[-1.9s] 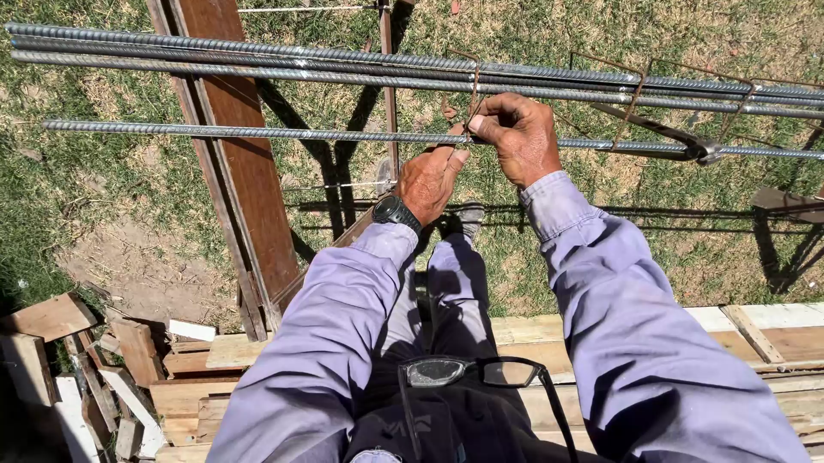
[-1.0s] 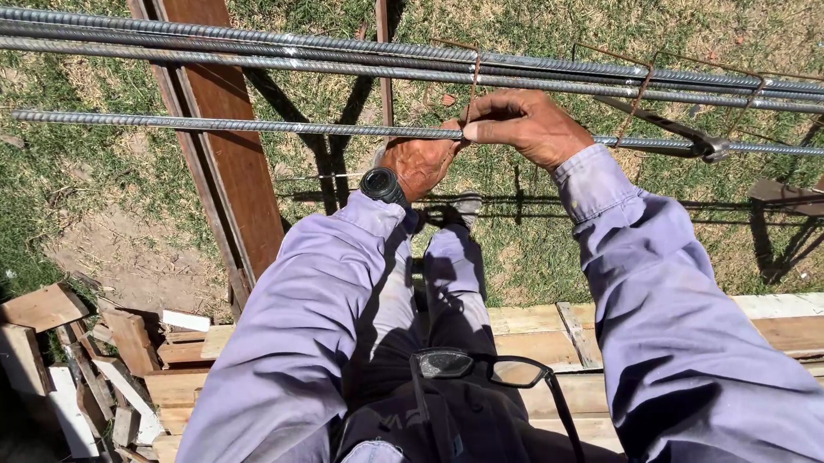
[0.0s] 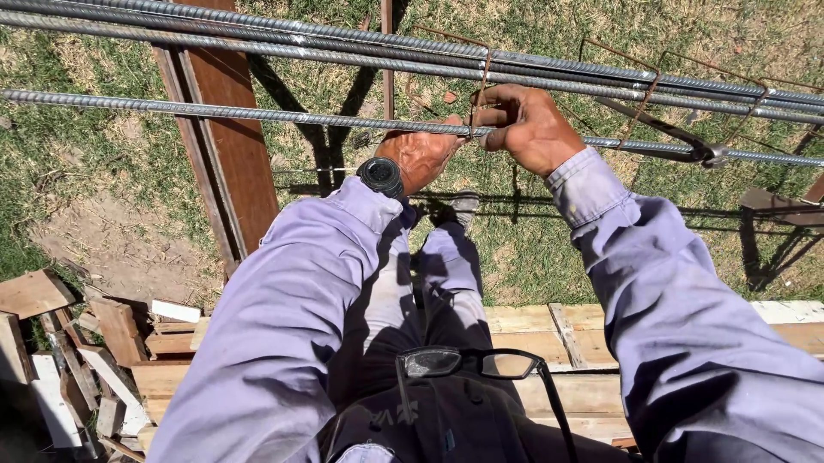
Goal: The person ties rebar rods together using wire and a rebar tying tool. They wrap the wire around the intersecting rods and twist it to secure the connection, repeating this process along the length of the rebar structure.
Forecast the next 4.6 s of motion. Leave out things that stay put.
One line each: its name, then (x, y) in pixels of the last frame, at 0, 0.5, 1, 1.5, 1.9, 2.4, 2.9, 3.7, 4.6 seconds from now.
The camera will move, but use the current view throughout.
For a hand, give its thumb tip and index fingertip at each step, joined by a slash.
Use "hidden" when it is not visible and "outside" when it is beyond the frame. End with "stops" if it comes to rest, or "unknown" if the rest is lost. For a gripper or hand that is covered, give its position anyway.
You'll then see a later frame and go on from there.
long-handled steel pincers: (672, 139) (672, 139) (672, 139) (672, 139) (672, 139) (672, 139) (672, 139) (665, 137) (504, 236)
bundle of thin tie wire: (425, 145) (397, 147) (402, 150) (398, 154) (416, 187) (451, 203) (464, 208) (470, 256) (463, 255)
left hand: (461, 137)/(456, 122) (462, 139)/(459, 123) (463, 140)/(450, 134) (461, 143)/(452, 139) (454, 150)/(448, 130) (465, 167)/(469, 164) (480, 160)/(477, 179) (473, 182)/(481, 178) (464, 185)/(472, 192)
right hand: (489, 123)/(479, 96) (487, 131)/(483, 105) (483, 125)/(486, 127) (468, 151)/(481, 138) (461, 143)/(474, 131) (460, 138)/(476, 131) (464, 125)/(477, 137) (674, 158)/(702, 142) (505, 249)/(495, 233)

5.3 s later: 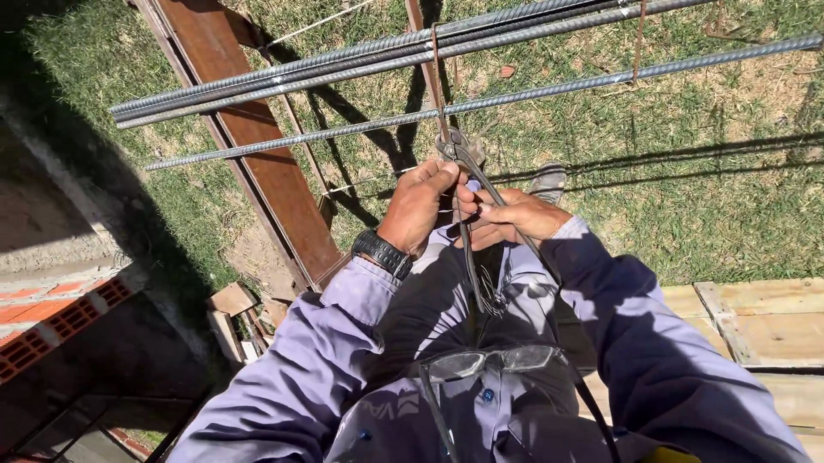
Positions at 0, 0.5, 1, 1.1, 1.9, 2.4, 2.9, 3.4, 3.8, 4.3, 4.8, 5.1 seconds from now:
long-handled steel pincers: (479, 206) (476, 207) (475, 206) (474, 206) (462, 191) (458, 193) (472, 209) (479, 193) (473, 198) (477, 209) (477, 194) (478, 213)
bundle of thin tie wire: (476, 264) (475, 265) (486, 265) (489, 266) (469, 243) (485, 269) (501, 296) (494, 274) (500, 287) (472, 293) (494, 297) (495, 271)
left hand: (455, 165)/(465, 175) (452, 167)/(461, 179) (454, 166)/(463, 177) (455, 165)/(465, 176) (496, 159)/(467, 164) (490, 148)/(457, 159) (461, 133)/(468, 141) (443, 83)/(475, 99) (479, 141)/(441, 152) (506, 203)/(483, 202) (507, 178)/(500, 204) (496, 179)/(485, 215)
right hand: (476, 208)/(458, 206) (474, 215)/(460, 219) (464, 209)/(457, 217) (465, 212)/(459, 220) (442, 243)/(444, 223) (454, 227)/(472, 204) (458, 267)/(466, 272) (472, 237)/(488, 233) (466, 246)/(478, 241) (485, 291)/(482, 289) (478, 272)/(486, 269) (479, 285)/(494, 266)

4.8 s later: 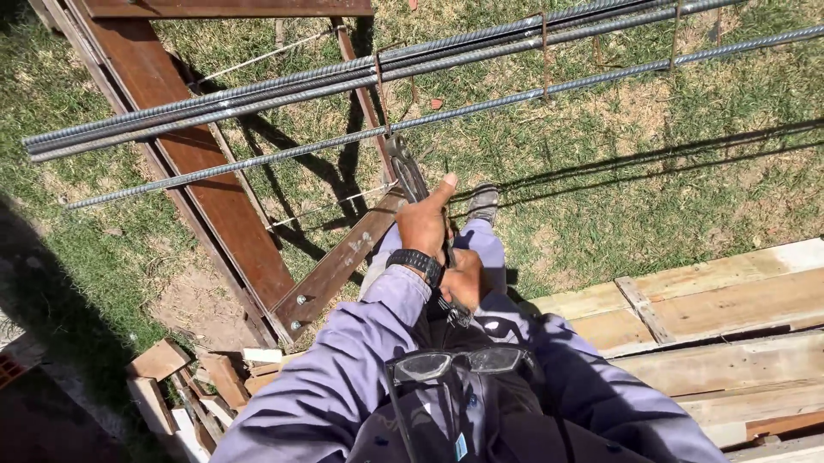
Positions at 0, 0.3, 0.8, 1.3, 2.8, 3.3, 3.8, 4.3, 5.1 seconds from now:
long-handled steel pincers: (424, 203) (427, 217) (437, 201) (451, 212) outside (714, 152) (671, 136) (587, 78) (571, 71)
bundle of thin tie wire: (451, 293) (449, 267) (495, 272) (467, 290) (558, 260) (608, 241) (596, 225) (493, 196) (515, 142)
left hand: (451, 181)/(446, 206) (441, 181)/(434, 216) (433, 165)/(422, 178) (470, 191)/(468, 203) (552, 196)/(556, 176) (629, 198)/(644, 192) (605, 190)/(621, 185) (493, 162)/(499, 146) (520, 100)/(518, 79)
right hand: (432, 279)/(439, 276) (435, 285)/(447, 266) (460, 252)/(464, 248) (455, 257)/(476, 243) outside (665, 152)/(655, 141) (626, 122)/(614, 115) (543, 69)/(543, 65) (525, 65)/(537, 56)

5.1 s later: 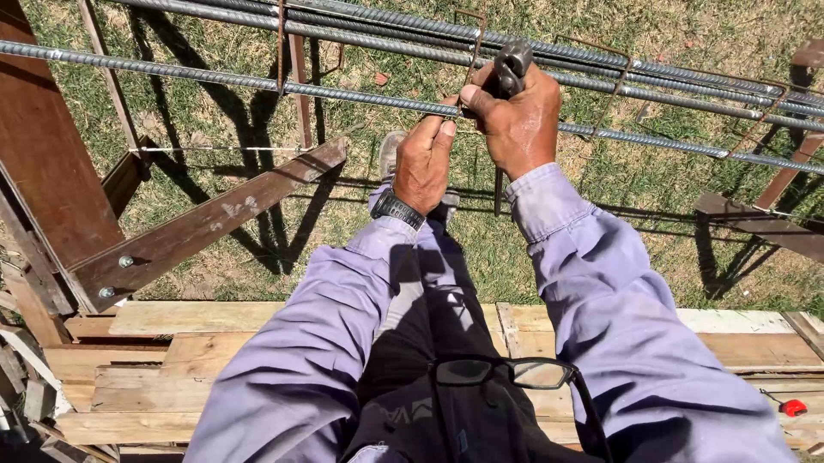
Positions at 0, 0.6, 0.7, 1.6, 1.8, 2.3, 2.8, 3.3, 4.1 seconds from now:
long-handled steel pincers: (506, 116) (512, 120) (514, 120) (501, 163) (498, 156) (500, 180) (473, 179) (464, 174) (486, 174)
bundle of thin tie wire: (431, 167) (431, 166) (432, 165) (352, 176) (334, 166) (334, 163) (332, 166) (344, 177) (343, 187)
left hand: (449, 125)/(454, 100) (452, 122)/(452, 100) (452, 122)/(450, 124) (463, 128)/(447, 128) (458, 126)/(440, 136) (454, 121)/(438, 139) (449, 125)/(443, 123) (453, 125)/(438, 147) (439, 132)/(431, 148)
right hand: (464, 90)/(478, 85) (479, 79)/(474, 63) (479, 74)/(474, 62) (465, 141)/(470, 136) (473, 141)/(490, 121) (456, 135)/(463, 132) (462, 113)/(454, 111) (470, 97)/(471, 98) (464, 103)/(467, 108)

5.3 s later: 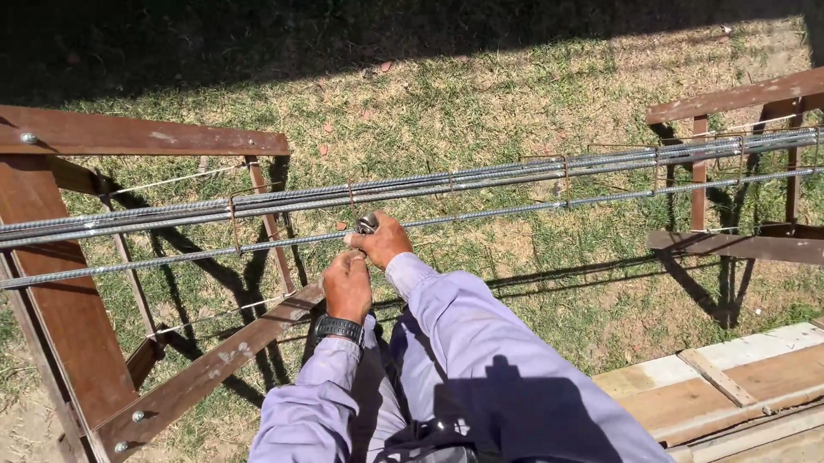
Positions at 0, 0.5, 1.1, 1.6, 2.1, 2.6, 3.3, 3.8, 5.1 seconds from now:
long-handled steel pincers: (373, 244) (382, 243) (390, 248) (385, 241) (381, 244) (451, 246) (372, 312) (365, 309) (359, 298)
bundle of thin tie wire: (328, 315) (330, 300) (321, 299) (320, 304) (309, 354) (299, 345) (297, 353) (298, 349) hidden
left hand: (358, 260)/(364, 255) (354, 256)/(360, 261) (350, 250)/(359, 254) (352, 255)/(355, 244) (357, 254)/(361, 246) (348, 253)/(351, 248) (349, 253)/(348, 246) (350, 254)/(352, 251) (393, 265)/(358, 271)
right hand: (348, 241)/(364, 227) (352, 241)/(364, 230) (355, 237)/(362, 231) (353, 236)/(363, 231) (351, 237)/(362, 231) (421, 262)/(415, 270) (375, 334)/(367, 313) (364, 338)/(361, 315) (367, 367)/(385, 332)

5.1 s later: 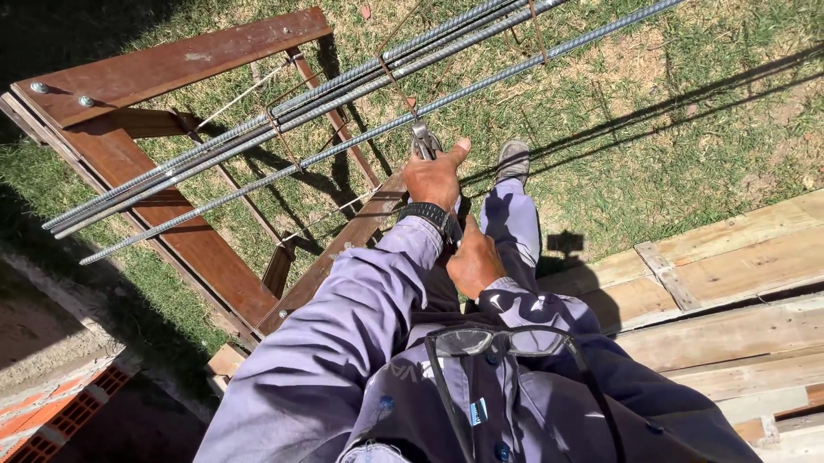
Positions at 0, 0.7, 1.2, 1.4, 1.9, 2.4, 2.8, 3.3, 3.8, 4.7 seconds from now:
long-handled steel pincers: (438, 186) (449, 200) (460, 196) (452, 192) (455, 184) (453, 196) (451, 198) (459, 196) (483, 194) (607, 158)
bundle of thin tie wire: hidden (464, 241) (485, 248) (469, 240) (477, 238) (469, 247) (473, 252) (474, 246) (511, 234) (571, 259)
left hand: (468, 142)/(431, 156) (453, 139)/(460, 153) (477, 165)/(469, 189) (457, 175)/(454, 195) (498, 170)/(478, 188) (487, 188)/(468, 199) (464, 181)/(469, 207) (478, 181)/(481, 205) (512, 214)/(503, 212) (548, 199)/(567, 209)
right hand: (460, 257)/(474, 217) (447, 269)/(448, 268) (463, 277)/(472, 269) (458, 269)/(458, 273) (483, 274)/(480, 271) (458, 264)/(468, 280) (455, 274)/(459, 274) (466, 285)/(500, 256) (519, 263)/(538, 248) (664, 203)/(666, 237)

